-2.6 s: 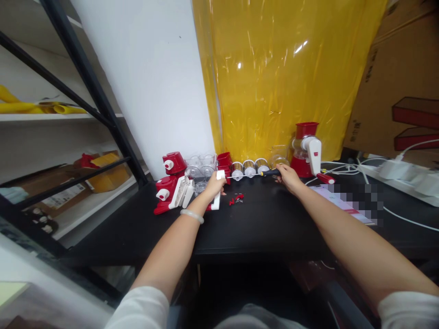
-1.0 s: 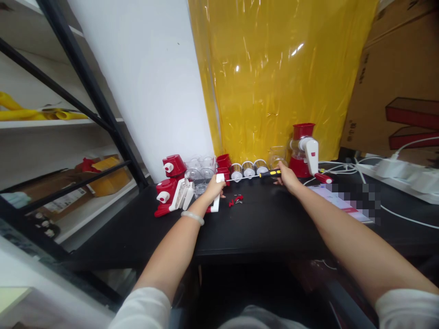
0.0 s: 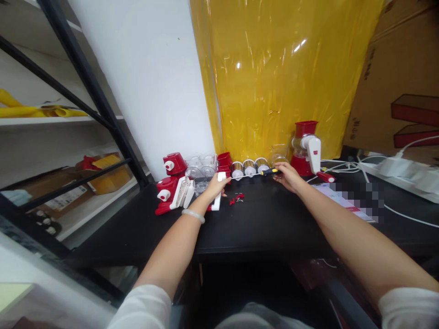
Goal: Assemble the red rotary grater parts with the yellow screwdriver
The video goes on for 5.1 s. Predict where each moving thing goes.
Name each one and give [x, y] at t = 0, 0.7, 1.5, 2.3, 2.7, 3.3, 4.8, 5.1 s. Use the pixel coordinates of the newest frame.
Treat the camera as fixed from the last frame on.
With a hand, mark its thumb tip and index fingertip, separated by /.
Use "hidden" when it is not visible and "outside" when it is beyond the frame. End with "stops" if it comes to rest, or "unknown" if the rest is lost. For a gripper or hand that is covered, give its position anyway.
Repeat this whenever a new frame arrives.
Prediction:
left hand: [234, 177]/[225, 176] [225, 166]/[224, 174] [225, 168]/[224, 175] stops

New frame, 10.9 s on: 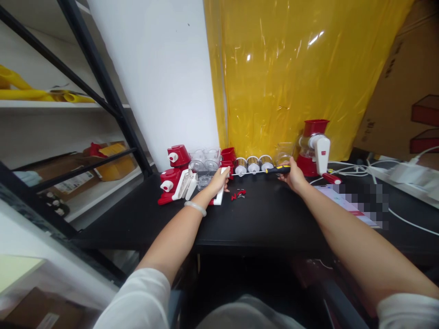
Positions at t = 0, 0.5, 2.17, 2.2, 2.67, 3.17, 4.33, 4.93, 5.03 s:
right hand: [290, 155]/[281, 165] [290, 153]/[281, 165] [283, 157]/[284, 164] [283, 157]/[284, 164] [283, 163]/[283, 164] [280, 162]/[282, 166] unknown

